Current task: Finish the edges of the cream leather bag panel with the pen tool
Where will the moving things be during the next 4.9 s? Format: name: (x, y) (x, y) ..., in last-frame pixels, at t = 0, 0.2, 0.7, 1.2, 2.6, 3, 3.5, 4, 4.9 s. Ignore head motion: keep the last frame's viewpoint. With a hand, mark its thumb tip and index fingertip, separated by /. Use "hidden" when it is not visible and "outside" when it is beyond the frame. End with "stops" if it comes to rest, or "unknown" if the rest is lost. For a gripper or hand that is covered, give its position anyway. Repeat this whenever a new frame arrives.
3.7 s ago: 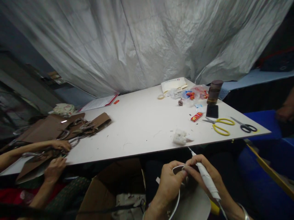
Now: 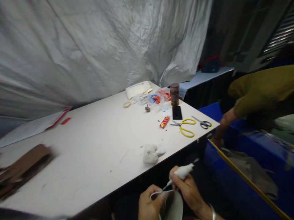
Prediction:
cream leather bag panel: (171, 207) (167, 215) (159, 218) outside hidden outside outside outside outside
white wrapped pen tool: (182, 172) (184, 163) (164, 160) (162, 160) (169, 166) (165, 167) (176, 191) (168, 196) (163, 201)
left hand: (168, 192)/(162, 200) (162, 194)/(160, 195) (155, 191)/(152, 191) (152, 191)/(151, 191) unknown
right hand: (172, 176)/(172, 182) (170, 162)/(169, 163) (153, 161)/(153, 158) (152, 161)/(153, 158) (157, 175)/(161, 178) (154, 176)/(158, 179) (161, 198)/(163, 199) (158, 192)/(157, 188) (152, 197)/(154, 193)

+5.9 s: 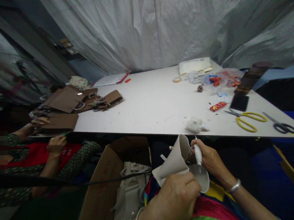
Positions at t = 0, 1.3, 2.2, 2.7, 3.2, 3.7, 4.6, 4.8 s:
cream leather bag panel: (180, 164) (179, 181) (185, 185) (185, 184) (186, 184) (187, 182) (186, 185) (186, 185)
white wrapped pen tool: (198, 154) (208, 169) (203, 162) (206, 161) (201, 160) (201, 164) stops
left hand: (196, 194)/(197, 198) (177, 152)/(177, 140) (189, 155)/(190, 149) (187, 155)/(187, 149) (187, 154)/(188, 151) (186, 153)/(186, 151) (189, 155)/(189, 151) (189, 156)/(190, 151)
right hand: (192, 149)/(192, 148) (196, 161)/(192, 160) (192, 153)/(189, 152) (192, 156)/(193, 152) (192, 155)/(192, 152) (192, 155)/(191, 154) (194, 157)/(193, 153) (194, 158)/(193, 154)

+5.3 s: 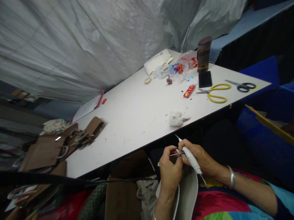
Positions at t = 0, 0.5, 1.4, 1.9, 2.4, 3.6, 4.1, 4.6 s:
cream leather bag panel: (186, 191) (186, 192) (185, 191) (186, 190) (185, 191) (176, 167) stops
white wrapped pen tool: (192, 159) (193, 158) (192, 157) (193, 158) (191, 157) (193, 151) (192, 152) (190, 152)
left hand: (179, 157)/(178, 149) (179, 157)/(177, 150) (179, 159)/(178, 148) (179, 156)/(177, 148) (180, 156)/(177, 148) (170, 190)/(171, 183) (190, 197)/(190, 205) unknown
right hand: (183, 157)/(181, 154) (185, 159)/(182, 153) (182, 155)/(182, 151) (182, 154)/(181, 151) (183, 156)/(181, 151) (182, 150)/(185, 146) (181, 151)/(184, 147) (179, 152)/(183, 147)

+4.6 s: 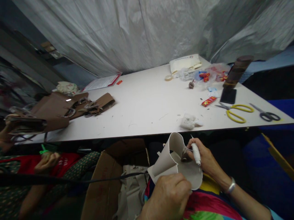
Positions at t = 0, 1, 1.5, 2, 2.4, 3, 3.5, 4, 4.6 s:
cream leather bag panel: (175, 163) (175, 157) (150, 177) (176, 185) (181, 182) (186, 178) (187, 161) (189, 154) (185, 148)
white wrapped pen tool: (196, 153) (199, 152) (228, 153) (197, 159) (200, 164) (206, 165) (223, 141) (221, 132) (201, 129)
right hand: (185, 150)/(189, 147) (189, 148)/(190, 145) (209, 141)/(212, 138) (182, 159)/(180, 145) (185, 154)/(184, 152) (189, 151)/(189, 151) (209, 130)/(207, 129) (207, 124)/(205, 122) (200, 125)/(196, 120)

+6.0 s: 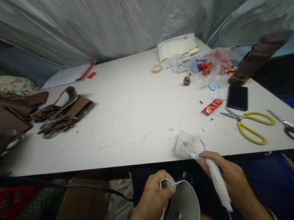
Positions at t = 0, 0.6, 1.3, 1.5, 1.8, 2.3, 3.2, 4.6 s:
cream leather bag panel: (181, 200) (180, 201) (179, 202) (179, 202) (179, 202) (179, 202) outside outside
white wrapped pen tool: (219, 183) (220, 185) (219, 185) (219, 185) (221, 184) (218, 160) (237, 184) (215, 180)
small white glue bottle: (197, 158) (197, 157) (196, 157) (196, 157) (196, 157) (201, 142) (199, 150) (199, 150)
left hand: (174, 189)/(172, 187) (174, 188)/(172, 187) (173, 188)/(171, 187) (172, 188)/(171, 187) (171, 189)/(171, 187) (172, 187)/(171, 187) (178, 195)/(178, 192) (181, 197)/(180, 192)
right hand: (202, 163)/(201, 158) (202, 163)/(200, 158) (202, 163)/(200, 159) (202, 162)/(199, 159) (201, 162)/(200, 159) (203, 146)/(204, 142) (204, 166)/(205, 163) (191, 181)/(190, 182)

